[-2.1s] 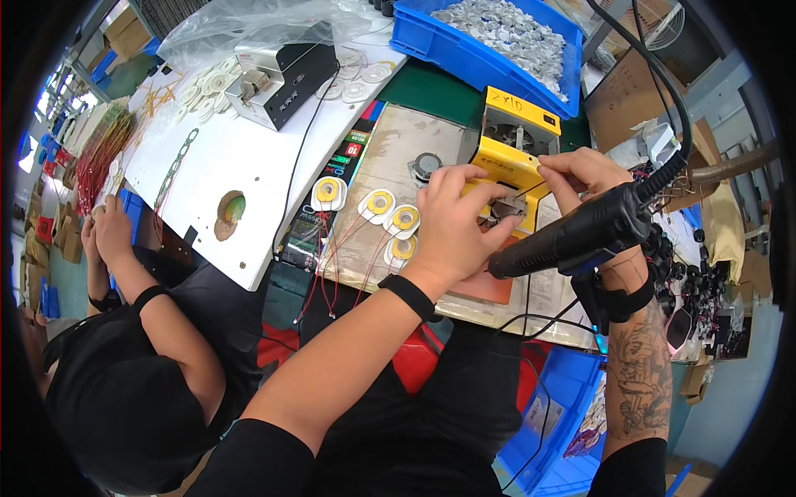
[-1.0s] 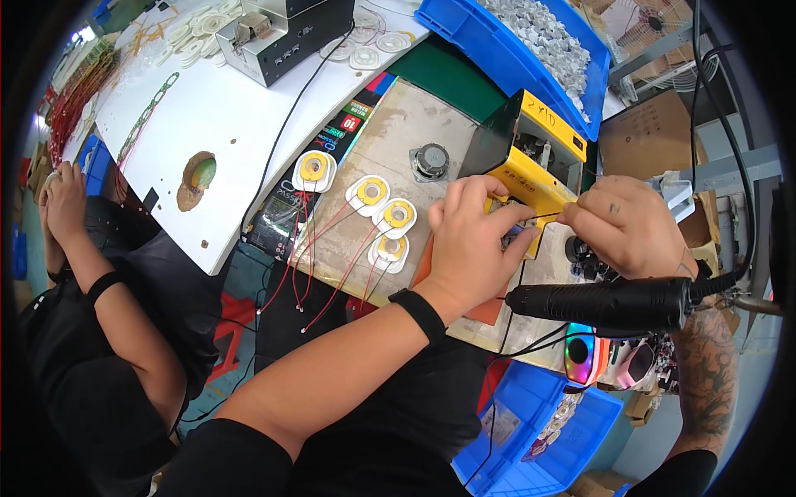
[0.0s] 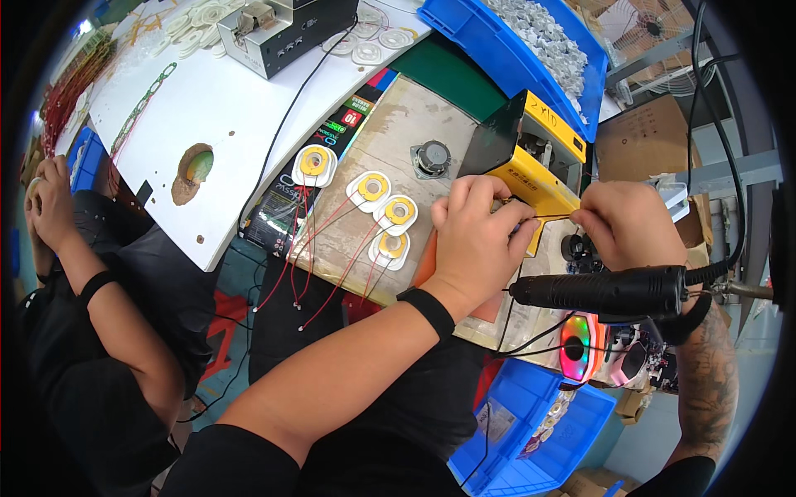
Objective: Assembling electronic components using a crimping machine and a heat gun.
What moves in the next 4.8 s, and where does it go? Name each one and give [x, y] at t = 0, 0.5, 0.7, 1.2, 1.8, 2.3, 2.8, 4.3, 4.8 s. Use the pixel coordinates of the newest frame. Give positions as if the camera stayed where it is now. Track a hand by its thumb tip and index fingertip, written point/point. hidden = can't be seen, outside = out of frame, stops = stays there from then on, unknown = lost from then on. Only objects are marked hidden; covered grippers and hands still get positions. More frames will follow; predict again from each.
black electric screwdriver: [601, 292] [601, 292] [601, 292] [601, 292] [601, 292] [601, 292] [601, 319] [361, 65] [371, 67]
thin dark hex key: [556, 216] [558, 222] [560, 222] [565, 218] [600, 211] [547, 238] [531, 213] hidden hidden
left hand: [530, 228]/[526, 217] [533, 233]/[531, 203] [533, 232]/[540, 214] [539, 225]/[543, 214] [514, 224]/[518, 200] [536, 278]/[535, 268] [536, 311]/[529, 312] [383, 143]/[369, 122] [389, 152]/[369, 127]
right hand: [580, 215]/[596, 219] [588, 240]/[601, 237] [584, 243]/[599, 235] [583, 228]/[597, 225] [631, 207]/[626, 203] [544, 239]/[541, 240] [539, 218]/[542, 233] [483, 181]/[484, 174] [465, 163]/[460, 153]

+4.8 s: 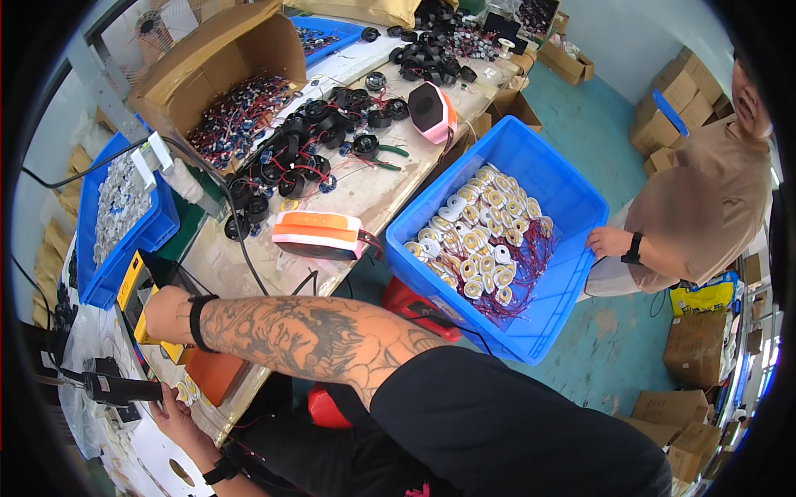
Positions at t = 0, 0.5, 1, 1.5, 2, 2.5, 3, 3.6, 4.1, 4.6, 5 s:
black electric screwdriver: [122, 389] [135, 399] [129, 361] [135, 366] [140, 361] stops
left hand: [160, 384]/[156, 382] [172, 393]/[160, 391] [178, 372]/[164, 375] [184, 380]/[169, 382] [190, 379]/[173, 381] [194, 381]/[177, 380] [193, 383]/[179, 384] stops
right hand: [169, 330]/[167, 327] [154, 341]/[152, 334] [176, 305]/[178, 299] [177, 307]/[182, 303] [177, 305]/[183, 302] [180, 299]/[176, 301] [173, 306]/[178, 300] [175, 300]/[183, 295] [166, 311]/[164, 308] [173, 308]/[179, 302] [173, 304]/[178, 295]

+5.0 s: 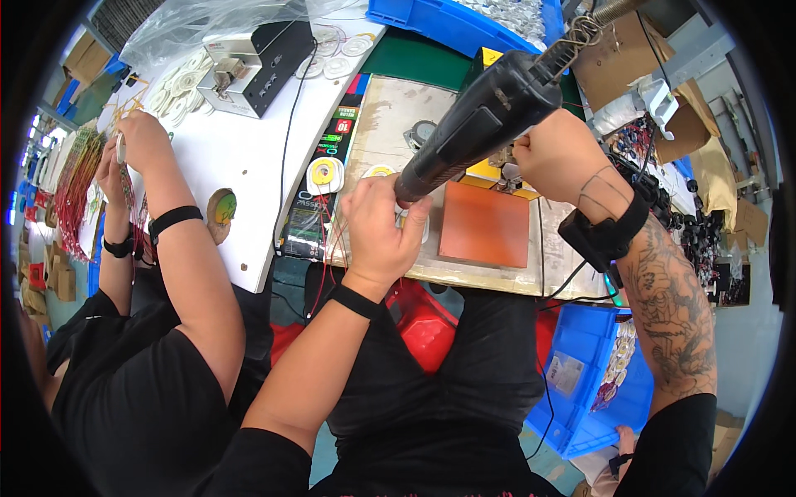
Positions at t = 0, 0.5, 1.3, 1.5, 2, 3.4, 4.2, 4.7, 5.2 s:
black electric screwdriver: [481, 125] [486, 128] [484, 130] [480, 126] [478, 127] [487, 127] [484, 126] [489, 127] [495, 135]
right hand: [525, 146]/[530, 147] [525, 144]/[525, 146] [521, 151]/[518, 148] [513, 151]/[509, 147] [531, 160]/[529, 152] [531, 149]/[535, 156] [506, 146]/[516, 146] [530, 152]/[532, 173] [528, 147]/[528, 167]

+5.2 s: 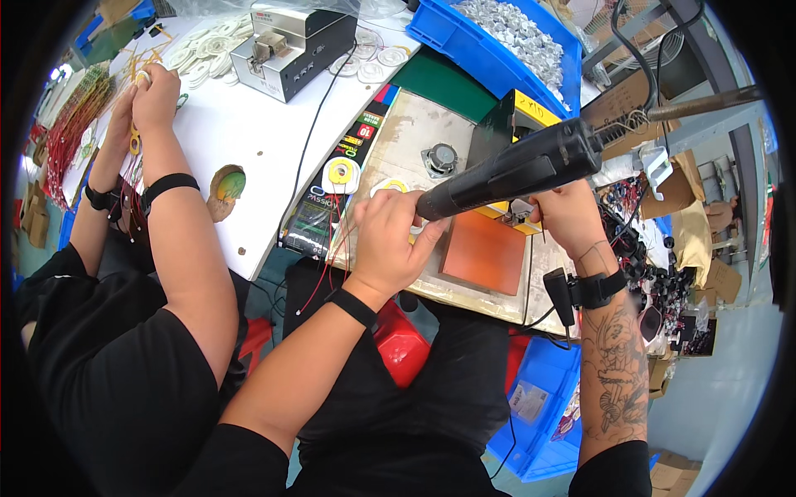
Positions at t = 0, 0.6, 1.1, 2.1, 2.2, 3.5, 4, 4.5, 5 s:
black electric screwdriver: [512, 170] [515, 170] [516, 171] [515, 172] [515, 171] [507, 164] [508, 163] [509, 163] [537, 174]
thin dark hex key: [542, 226] hidden hidden hidden hidden hidden hidden hidden [524, 226]
left hand: [440, 222]/[424, 203] [443, 223]/[426, 202] [444, 224]/[425, 203] [443, 224]/[425, 203] [443, 224]/[425, 203] [441, 223]/[422, 203] [442, 223]/[424, 205] [440, 225]/[422, 206] [440, 232]/[433, 228]
right hand: [535, 187]/[531, 205] [519, 182]/[520, 201] [541, 191]/[538, 210] [534, 191]/[528, 207] [533, 191]/[528, 207] [535, 189]/[536, 204] [527, 182]/[536, 195] [541, 193]/[543, 192] [531, 223]/[531, 228]

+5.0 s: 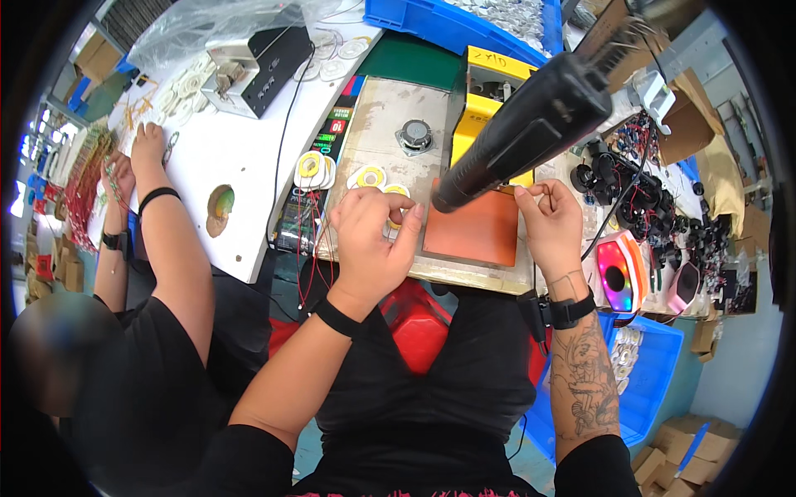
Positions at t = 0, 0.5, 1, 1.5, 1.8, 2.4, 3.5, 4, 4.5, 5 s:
black electric screwdriver: [522, 132] [522, 132] [600, 171] [454, 54] outside [366, 43] [432, 95] [477, 101] [470, 107] [474, 101]
thin dark hex key: [520, 190] hidden hidden hidden [562, 253] [535, 197] [498, 169] stops
left hand: [417, 211]/[407, 207] [493, 197]/[487, 184] [518, 241]/[513, 219] [535, 128]/[494, 61] unknown
right hand: [526, 186]/[528, 191] [510, 188]/[512, 184] [548, 219]/[561, 198] [523, 230]/[548, 183] [543, 258]/[552, 242] [533, 203]/[536, 200] [507, 167]/[507, 178] [504, 169]/[503, 178] stops

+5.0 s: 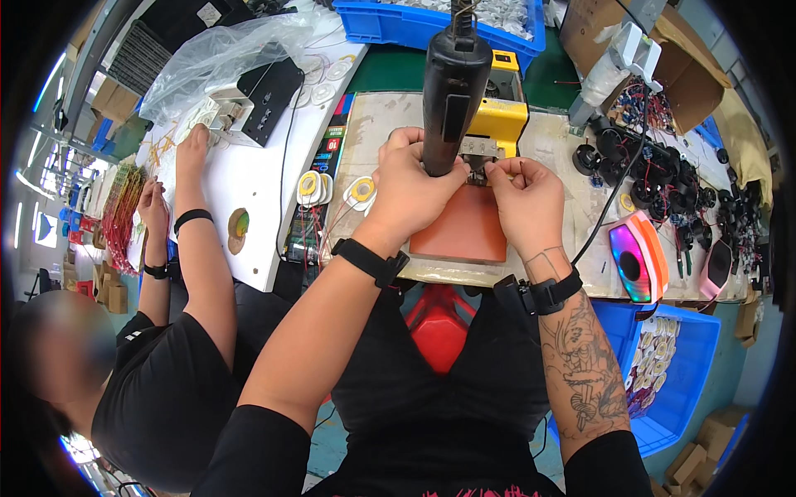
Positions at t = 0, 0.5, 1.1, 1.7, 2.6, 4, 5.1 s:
black electric screwdriver: [453, 99] [453, 103] [454, 99] [444, 96] [452, 93] [425, 94] [457, 88]
left hand: [463, 169]/[453, 167] [463, 169]/[437, 148] [462, 166]/[451, 162] [461, 165]/[451, 162] [463, 162]/[452, 161] [437, 154]/[420, 140] [448, 158]/[431, 153]
right hand: [490, 168]/[495, 177] [488, 175]/[494, 176] [491, 171]/[497, 174] [490, 168]/[494, 175] [491, 164]/[493, 174] [481, 166]/[493, 144] [487, 192]/[491, 183]

